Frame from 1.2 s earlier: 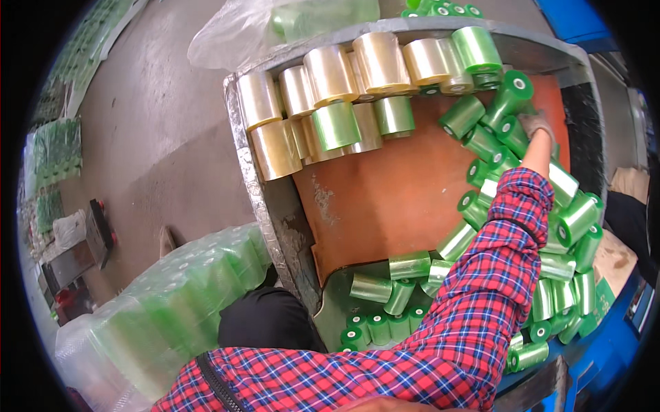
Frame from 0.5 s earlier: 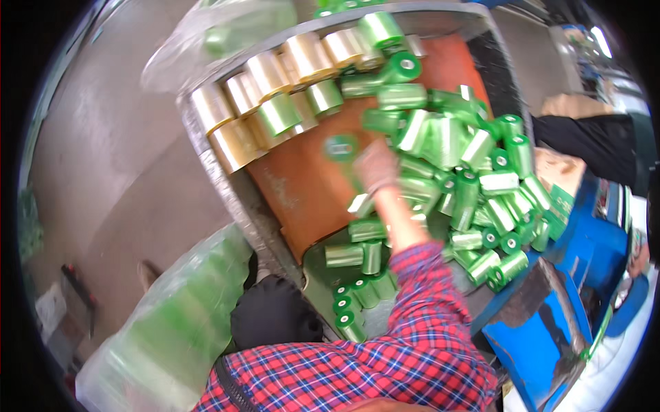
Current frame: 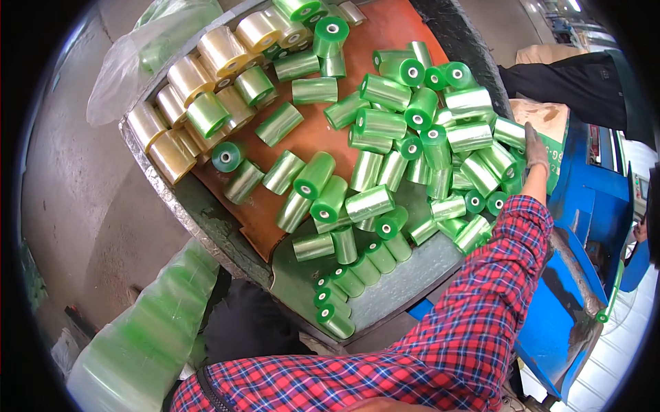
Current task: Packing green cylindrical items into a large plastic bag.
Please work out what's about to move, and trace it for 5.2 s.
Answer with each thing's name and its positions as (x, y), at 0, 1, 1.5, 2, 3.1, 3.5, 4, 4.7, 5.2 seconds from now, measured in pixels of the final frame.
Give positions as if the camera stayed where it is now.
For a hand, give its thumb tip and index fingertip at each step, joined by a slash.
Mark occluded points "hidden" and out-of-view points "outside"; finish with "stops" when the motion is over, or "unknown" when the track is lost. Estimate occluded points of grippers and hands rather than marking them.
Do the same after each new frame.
large clear plastic bag of green rolls: (144, 335) (144, 335) (144, 335) (144, 335) (126, 386) (123, 379) (125, 344) (108, 374) (52, 326)
green film roll: (329, 199) (329, 199) (316, 226) (255, 226) (255, 226) hidden hidden hidden hidden
left hand: (383, 130)/(379, 111) (391, 142)/(386, 127) (388, 144)/(383, 130) (368, 155)/(363, 142) (163, 383)/(157, 375) unknown
right hand: (519, 124)/(525, 122) (469, 120)/(481, 122) (400, 166)/(405, 156) (379, 176)/(375, 165) (306, 228)/(322, 214) (111, 397)/(105, 339) (88, 339)/(100, 297) (83, 273)/(84, 240) (59, 223)/(45, 195)

